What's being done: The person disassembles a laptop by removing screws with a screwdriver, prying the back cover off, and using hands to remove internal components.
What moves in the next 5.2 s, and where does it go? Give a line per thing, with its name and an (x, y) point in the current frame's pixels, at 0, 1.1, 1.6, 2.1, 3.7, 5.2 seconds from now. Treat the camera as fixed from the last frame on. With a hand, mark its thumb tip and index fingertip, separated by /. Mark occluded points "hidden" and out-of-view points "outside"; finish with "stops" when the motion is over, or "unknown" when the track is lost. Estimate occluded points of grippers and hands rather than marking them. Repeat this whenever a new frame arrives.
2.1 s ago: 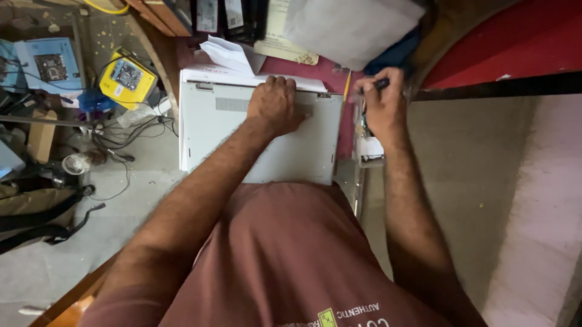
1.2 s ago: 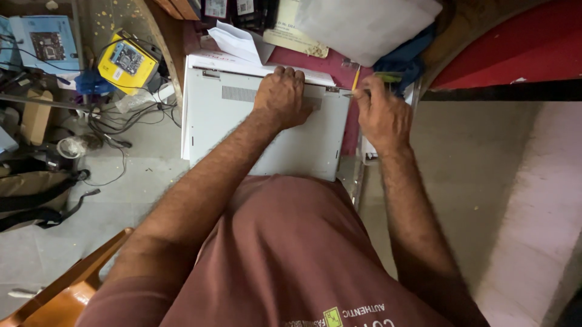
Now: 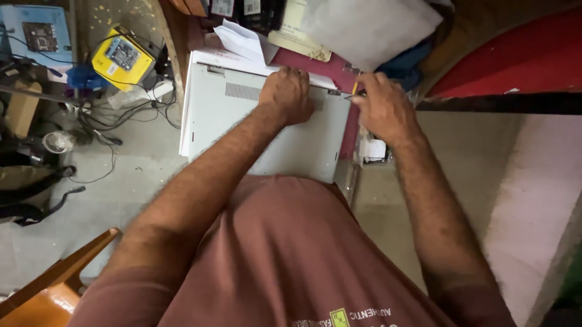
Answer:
silver laptop back cover: (269, 125) (269, 125) (270, 127) (274, 125) (63, 251) (175, 209)
small black screwdriver: (358, 94) (355, 95) (355, 99) hidden (366, 175) hidden
left hand: (310, 103)/(300, 74) (308, 102)/(301, 74) (311, 106)/(302, 74) (320, 89)/(305, 78) (37, 221)/(14, 230) (178, 222)/(178, 222)
right hand: (363, 95)/(362, 84) (357, 93)/(363, 81) (349, 102)/(356, 94) (343, 126)/(344, 129) (354, 173)/(357, 170) (332, 191)/(334, 188)

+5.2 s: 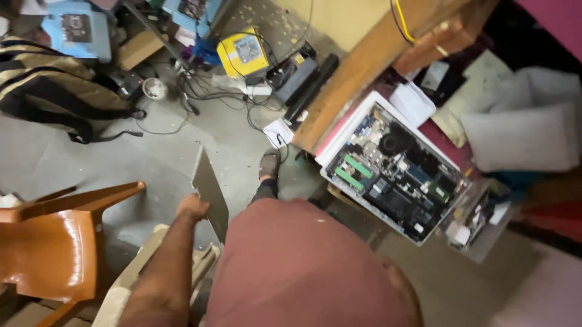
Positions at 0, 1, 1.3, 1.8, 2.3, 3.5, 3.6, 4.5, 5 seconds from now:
silver laptop back cover: (211, 193) (208, 181) (206, 185) (214, 181) (218, 187) (200, 169) (197, 151) (217, 149) (236, 141)
left hand: (206, 206)/(203, 205) (210, 194)/(203, 200) (208, 196)/(202, 202) (213, 193)/(205, 189) (215, 197)/(209, 193) (198, 187)/(192, 182) (194, 179)/(189, 176) (206, 165)/(202, 164) (216, 170)/(206, 173)
right hand: (364, 255)/(363, 253) (343, 244)/(343, 247) (342, 246)/(342, 250) (337, 250)/(336, 249) (320, 236)/(321, 236) (336, 241)/(336, 241) (337, 242)/(337, 242) (336, 264)/(338, 267) (351, 241)/(348, 244)

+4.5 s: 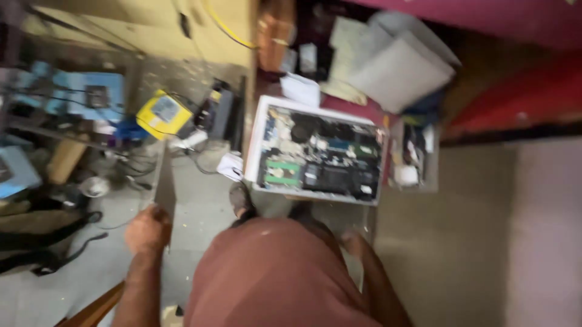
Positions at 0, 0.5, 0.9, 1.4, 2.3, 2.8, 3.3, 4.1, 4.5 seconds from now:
silver laptop back cover: (164, 191) (163, 176) (182, 182) (194, 180) (214, 120) (214, 114) hidden hidden hidden
silver laptop body: (320, 154) (320, 154) (320, 154) (320, 154) (320, 154) (320, 154) (320, 154) (291, 178) (286, 178)
small black screwdriver: hidden (330, 209) (320, 217) (326, 223) hidden hidden hidden (361, 210) (356, 198)
left hand: (159, 210)/(157, 211) (156, 211)/(150, 218) (178, 211)/(173, 214) (194, 202)/(192, 205) (217, 134)/(215, 139) (214, 126)/(213, 132) (202, 145)/(202, 137) (244, 200)/(210, 164) (246, 202)/(210, 171)
right hand: (327, 236)/(331, 238) (320, 210)/(321, 214) (313, 220)/(315, 213) (321, 228)/(328, 217) unknown

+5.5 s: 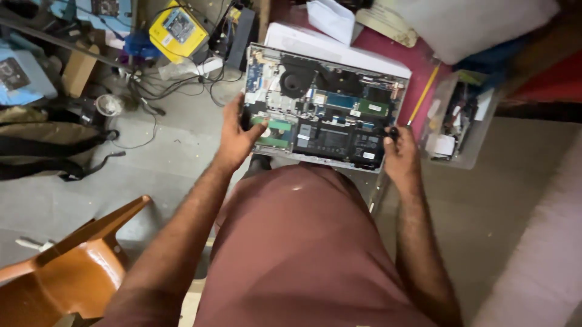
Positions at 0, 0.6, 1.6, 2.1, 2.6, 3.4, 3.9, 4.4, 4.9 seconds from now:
silver laptop body: (321, 107) (332, 96) (334, 93) (338, 98) (337, 97) (328, 95) stops
small black screwdriver: (392, 134) hidden (440, 84) (432, 69) (428, 65) hidden hidden hidden hidden
left hand: (265, 123)/(242, 94) (294, 136)/(253, 84) (290, 134)/(244, 83) (290, 135)/(244, 87) stops
right hand: (387, 137)/(392, 126) (326, 134)/(327, 119) (436, 91)/(445, 84) (435, 83)/(440, 70) (395, 108)/(398, 104) (331, 103)/(334, 98) (335, 102)/(339, 99) (336, 100)/(338, 96) (342, 109)/(336, 104)

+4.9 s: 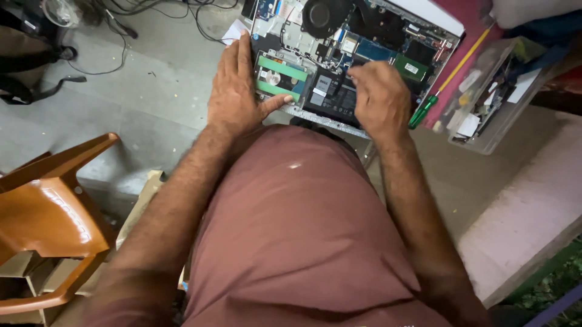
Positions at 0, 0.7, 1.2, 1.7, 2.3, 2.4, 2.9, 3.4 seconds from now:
left hand: (290, 101)/(240, 33) (290, 103)/(242, 35) (291, 104)/(240, 36) (291, 107)/(240, 36) (281, 116)/(232, 37) (273, 117)/(217, 39) (234, 135)/(206, 84) (234, 108)/(224, 72)
right hand: (357, 80)/(351, 74) (346, 86)/(339, 87) (337, 91)/(337, 91) (335, 94)/(337, 93) (350, 87)/(336, 87) (347, 90)/(338, 89) (343, 85)/(349, 82) (348, 87)/(357, 84)

